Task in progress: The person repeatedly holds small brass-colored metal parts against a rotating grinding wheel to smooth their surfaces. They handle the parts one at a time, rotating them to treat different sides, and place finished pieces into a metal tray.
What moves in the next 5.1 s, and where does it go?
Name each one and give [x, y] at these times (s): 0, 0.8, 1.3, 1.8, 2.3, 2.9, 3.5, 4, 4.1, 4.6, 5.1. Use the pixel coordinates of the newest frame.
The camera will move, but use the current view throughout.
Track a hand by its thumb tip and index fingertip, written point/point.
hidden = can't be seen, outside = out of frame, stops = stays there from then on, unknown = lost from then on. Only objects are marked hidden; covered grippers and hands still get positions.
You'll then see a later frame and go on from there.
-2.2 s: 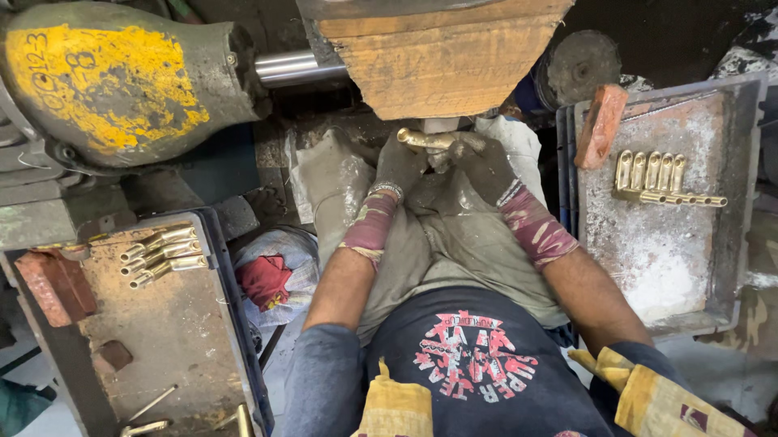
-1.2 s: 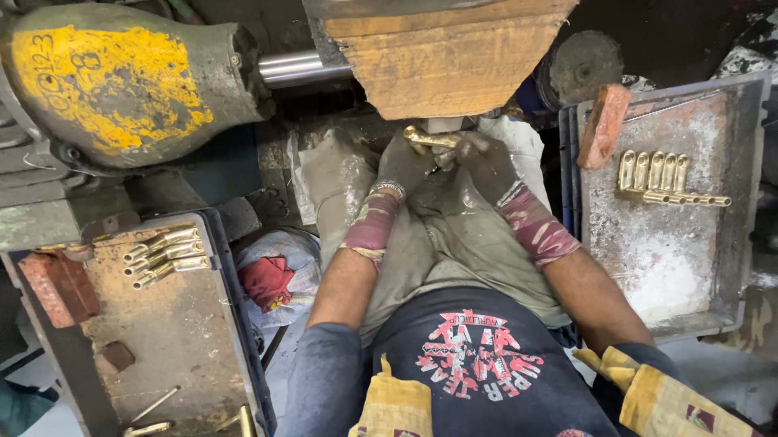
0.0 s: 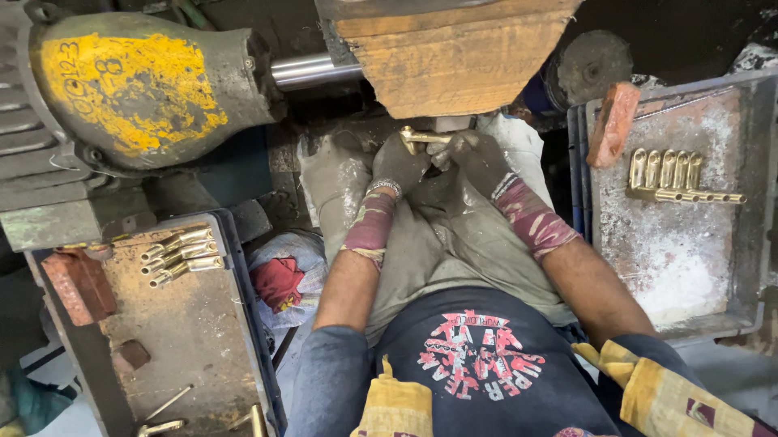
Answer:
brass lever handle: [425, 138] [429, 139] [438, 136] [430, 135] [422, 134] [441, 221] [426, 150] [423, 140] [423, 138] stops
small dirty cloth wad: [455, 146] [460, 147] [464, 144] [458, 143] [438, 152] [441, 251] hidden hidden hidden hidden hidden
left hand: [428, 153]/[417, 142] [429, 155]/[420, 139] [435, 154]/[428, 135] [432, 146]/[417, 126] [422, 165]/[421, 154] [441, 199]/[446, 174] [437, 154]/[437, 147] [442, 142]/[443, 135] [441, 142]/[441, 132] [443, 141]/[437, 137] [442, 146]/[427, 133]
right hand: [454, 142]/[447, 156] [460, 146]/[451, 159] [469, 143]/[452, 149] [464, 147]/[457, 150] [444, 143]/[431, 153] [456, 267]/[435, 248] [439, 182]/[439, 176] [437, 160]/[435, 158] [438, 161]/[433, 156] [437, 149]/[433, 146] [444, 150]/[442, 147]

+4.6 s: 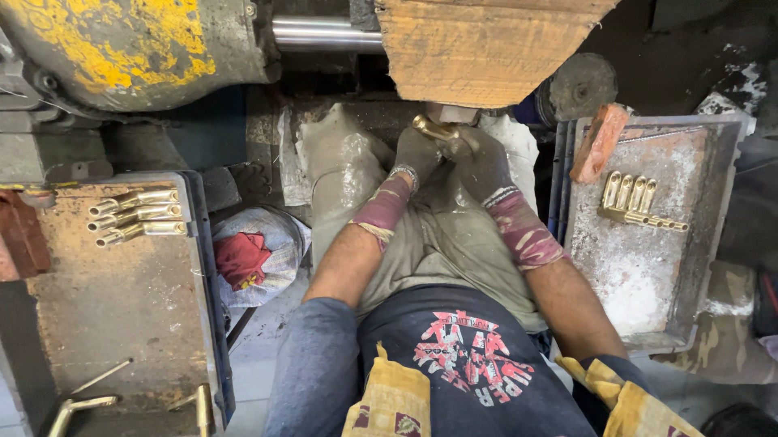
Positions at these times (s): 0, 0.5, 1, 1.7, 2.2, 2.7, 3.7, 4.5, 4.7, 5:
brass lever handle: [435, 129] [442, 125] [436, 125] [464, 194] [442, 139] [439, 137] [455, 138] [440, 151] [445, 143] [443, 132]
orange polishing compound bar: [598, 143] [598, 143] [598, 143] [598, 143] [598, 143] [598, 143] [598, 143] [578, 172] [510, 194] [475, 187]
left hand: [452, 138]/[445, 134] [455, 141]/[440, 127] [439, 130]/[438, 123] [447, 200]/[448, 175] [431, 160]/[424, 149] [434, 164]/[421, 155] [445, 157]/[434, 141] [432, 159]/[425, 147] [435, 155]/[426, 144] [428, 143]/[424, 135]
right hand: [457, 140]/[451, 138] [463, 142]/[460, 140] [459, 136]/[454, 140] [508, 208]/[484, 182] [454, 134]/[434, 133] [451, 133]/[434, 131] [481, 142]/[463, 145] [591, 163]/[575, 151] [521, 176]/[495, 166] [470, 183]/[447, 166]

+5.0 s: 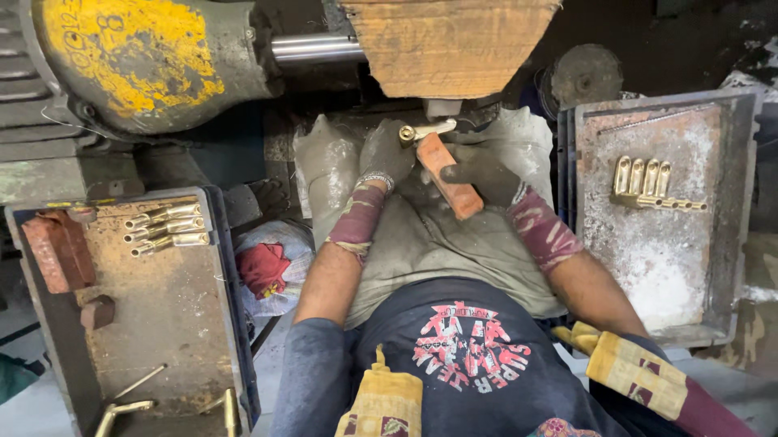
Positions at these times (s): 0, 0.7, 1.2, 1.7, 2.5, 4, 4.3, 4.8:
brass lever handle: [427, 129] [400, 157] [413, 153] [570, 307] [590, 293] [459, 190] [445, 200] [443, 163]
orange polishing compound bar: [449, 176] [500, 153] [588, 121] stops
left hand: [413, 140]/[408, 133] [396, 172]/[387, 164] [413, 176]/[397, 166] [556, 349]/[585, 334] [661, 335]/[663, 308] [373, 212]/[347, 188] [397, 201]/[400, 186] [405, 146]/[408, 145]
right hand: [448, 173]/[428, 160] [504, 150]/[505, 118] [568, 132]/[601, 117] [617, 86]/[609, 85] [590, 178]/[614, 145] [447, 234]/[436, 218] [432, 255]/[421, 241] [444, 180]/[442, 155]

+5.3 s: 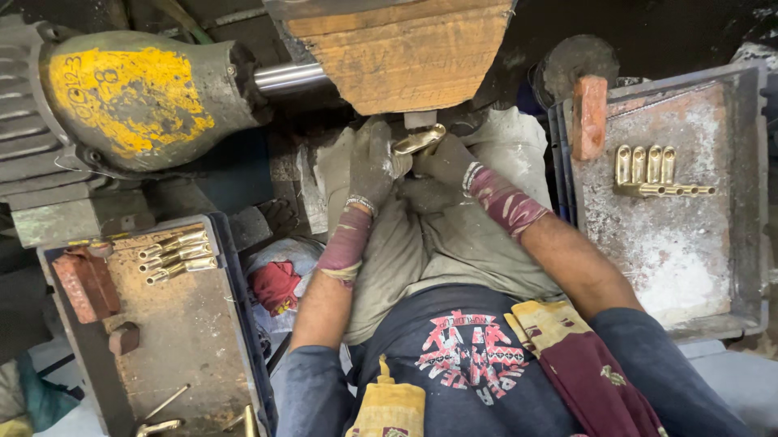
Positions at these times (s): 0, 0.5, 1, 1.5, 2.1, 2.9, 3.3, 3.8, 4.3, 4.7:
left hand: [387, 135]/[389, 133] [403, 143]/[387, 130] [386, 137]/[387, 141] [393, 143]/[388, 140] [390, 129]/[376, 130] [405, 149]/[397, 151] [408, 149]/[405, 161] [407, 152]/[404, 163] [412, 150]/[377, 125] [409, 148]/[385, 129]
right hand: [416, 165]/[422, 163] [417, 160]/[421, 158] [415, 159]/[418, 154] [407, 155]/[410, 150] [409, 150]/[412, 146] [412, 157]/[418, 144] [412, 156]/[419, 141] [414, 157]/[424, 141] [392, 161]/[393, 150] [405, 153]/[402, 148]

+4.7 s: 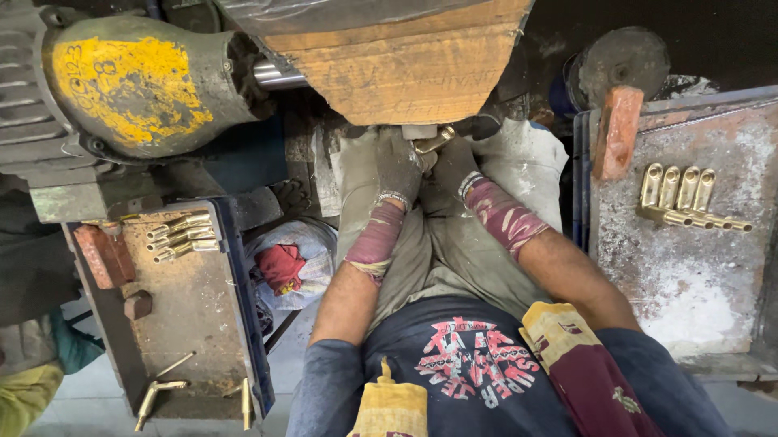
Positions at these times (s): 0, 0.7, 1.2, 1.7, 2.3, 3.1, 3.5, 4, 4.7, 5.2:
brass lever handle: [434, 141] [459, 179] [444, 159] [447, 163] [451, 157] [467, 155] [469, 153] [475, 156] [441, 217] [442, 276]
small dirty cloth wad: [423, 158] [435, 169] [431, 156] hidden hidden hidden hidden hidden [424, 199] [433, 245]
left hand: [425, 150]/[402, 129] [404, 132]/[452, 164] [399, 118]/[440, 127] [404, 120]/[440, 119] [407, 119]/[452, 130] [423, 124]/[460, 140] [416, 118]/[455, 124] [425, 124]/[471, 144] [399, 176]/[430, 169] [427, 212]/[457, 194]
right hand: [421, 155]/[418, 148] [452, 209]/[456, 185] [433, 185]/[440, 172] [430, 191]/[435, 183] [434, 184]/[436, 184] [454, 175]/[454, 178] [446, 167]/[448, 167] [453, 167]/[451, 156] [438, 253]/[438, 240] [427, 311]/[431, 287]

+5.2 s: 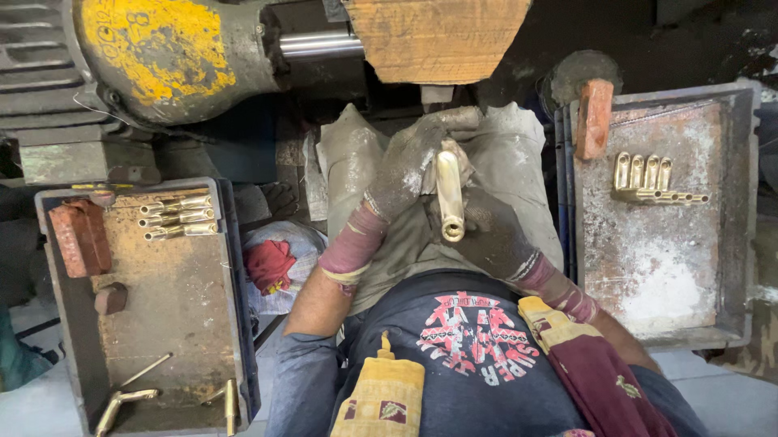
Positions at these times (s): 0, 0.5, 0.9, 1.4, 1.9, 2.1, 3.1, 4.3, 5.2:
brass lever handle: [450, 194] [452, 190] [457, 187] [444, 121] [436, 113] [437, 113] [441, 120] [609, 203] [661, 146]
small dirty cloth wad: [442, 164] [454, 156] [450, 153] [415, 133] [414, 128] [414, 130] [411, 132] [444, 189] [434, 180]
left hand: [441, 123]/[466, 118] [450, 126]/[474, 122] [442, 130]/[464, 107] [414, 101]/[411, 96] [426, 121]/[410, 99] [426, 124]/[408, 105] [411, 123]/[399, 111] [451, 152]/[464, 155] [441, 154]/[454, 143]
right hand: [433, 233]/[439, 205] [435, 235]/[438, 205] [441, 233]/[438, 203] [448, 140]/[454, 114] [438, 132]/[442, 118] [438, 131]/[440, 125] [434, 137]/[436, 130] [611, 210]/[604, 191] [610, 161]/[631, 133]

